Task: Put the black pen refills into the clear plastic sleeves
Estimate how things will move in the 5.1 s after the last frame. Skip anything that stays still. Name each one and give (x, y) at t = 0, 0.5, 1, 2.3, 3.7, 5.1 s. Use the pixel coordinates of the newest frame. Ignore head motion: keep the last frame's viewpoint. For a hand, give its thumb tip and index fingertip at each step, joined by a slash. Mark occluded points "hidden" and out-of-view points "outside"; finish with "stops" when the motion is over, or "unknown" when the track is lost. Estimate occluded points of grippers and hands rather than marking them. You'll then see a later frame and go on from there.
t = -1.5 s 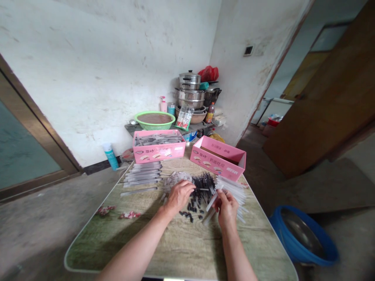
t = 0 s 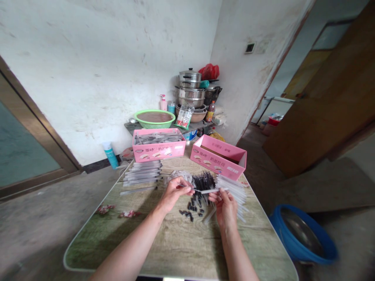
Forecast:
clear plastic pen sleeve: (212, 190) (208, 188) (205, 189) (214, 190) (204, 190) (204, 190)
small black pen tip: hidden hidden hidden (193, 200) (192, 191) (192, 190)
left hand: (192, 188)/(187, 188) (191, 187)/(186, 187) (195, 192)/(194, 179) (195, 201)/(196, 202) (194, 190)/(192, 189) (194, 188)/(192, 188)
right hand: (220, 189)/(221, 192) (216, 190)/(217, 191) (213, 190)/(213, 191) (220, 191)/(220, 192) (214, 190)/(215, 191) (214, 189)/(213, 191)

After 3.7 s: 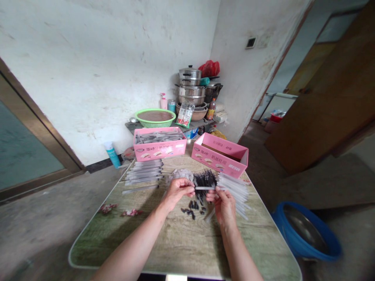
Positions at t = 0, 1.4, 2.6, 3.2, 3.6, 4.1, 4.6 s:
clear plastic pen sleeve: (206, 188) (205, 188) (205, 188) (205, 189) (205, 189) (205, 191) (211, 194)
left hand: (196, 188)/(194, 187) (195, 186)/(194, 187) (196, 187)/(194, 187) (196, 187)/(193, 195) (196, 186)/(194, 195) (199, 193)/(194, 196) (180, 179)/(183, 177)

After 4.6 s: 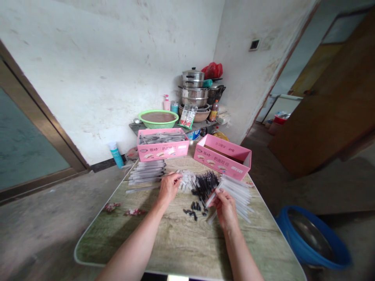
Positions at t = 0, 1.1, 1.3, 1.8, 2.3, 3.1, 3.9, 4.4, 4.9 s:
clear plastic pen sleeve: (213, 195) (202, 192) (197, 194) (197, 194) (198, 196) (196, 195) stops
clear pen cap: (179, 179) (187, 178) (189, 180) (191, 183) (193, 186) (192, 185) (189, 190) (191, 190) (190, 186)
left hand: (182, 180)/(185, 178) (189, 181)/(189, 177) (190, 180)/(189, 178) (194, 184)/(191, 183) (197, 184)/(194, 185) (194, 181)/(190, 185) (192, 184)/(188, 193) (191, 183)/(189, 194) (189, 179)/(188, 190)
right hand: (217, 189)/(214, 193) (203, 195)/(202, 202) (200, 197)/(199, 205) (198, 197)/(198, 207) (201, 197)/(199, 207) (196, 197)/(196, 208) (195, 200)/(195, 207) (196, 200)/(197, 210) (197, 197)/(197, 206)

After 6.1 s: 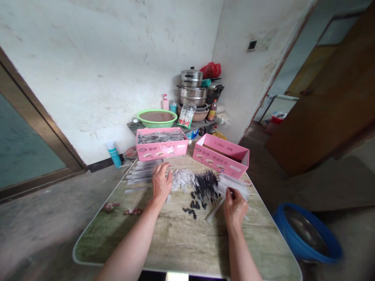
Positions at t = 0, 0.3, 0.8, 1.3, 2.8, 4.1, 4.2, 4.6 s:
clear plastic pen sleeve: hidden hidden (228, 197) (218, 199) (213, 187) (216, 188) stops
left hand: (169, 171)/(171, 166) (176, 177)/(180, 173) (180, 178)/(184, 176) (194, 190)/(199, 193) (190, 179)/(187, 178) (184, 181)/(188, 175) (181, 181)/(185, 179) (187, 194)/(189, 190)
right hand: (229, 190)/(228, 190) (231, 200)/(230, 199) (226, 199)/(228, 198) (224, 189)/(225, 195) (220, 189)/(221, 188) stops

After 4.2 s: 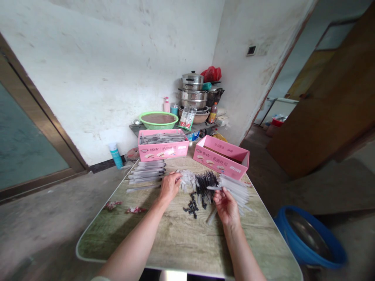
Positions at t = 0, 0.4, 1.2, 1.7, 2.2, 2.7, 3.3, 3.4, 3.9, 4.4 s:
clear plastic pen sleeve: (216, 188) (215, 189) (215, 190) (215, 190) (213, 189) (209, 190) stops
left hand: (182, 181)/(186, 179) (187, 194)/(190, 190) (190, 192)/(195, 190) (194, 195)/(199, 192) (197, 189)/(197, 186) (198, 191)/(196, 189) (198, 191)/(196, 190) (198, 191)/(196, 190) (198, 190)/(196, 189) (198, 190)/(195, 193)

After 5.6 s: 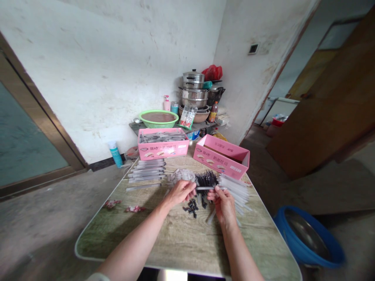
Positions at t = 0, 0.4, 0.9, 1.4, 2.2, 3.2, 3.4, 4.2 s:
clear plastic pen sleeve: (206, 188) (206, 188) (206, 189) (210, 190) (211, 195) (196, 194) (196, 194) (200, 196)
clear pen cap: hidden hidden hidden (181, 176) (192, 185) (191, 182) (192, 185) (189, 180)
left hand: (197, 186)/(194, 195) (198, 188)/(195, 194) (198, 189)/(194, 193) (181, 177)/(182, 175) (193, 188)/(193, 185) (193, 181)/(190, 180) (195, 183)/(191, 184) (189, 176)/(187, 176)
right hand: (215, 187)/(216, 189) (215, 187)/(215, 189) (214, 187)/(214, 190) (216, 187)/(215, 190) (213, 188)/(207, 191) (198, 195)/(198, 207) (198, 196)/(201, 208) (205, 191)/(197, 199)

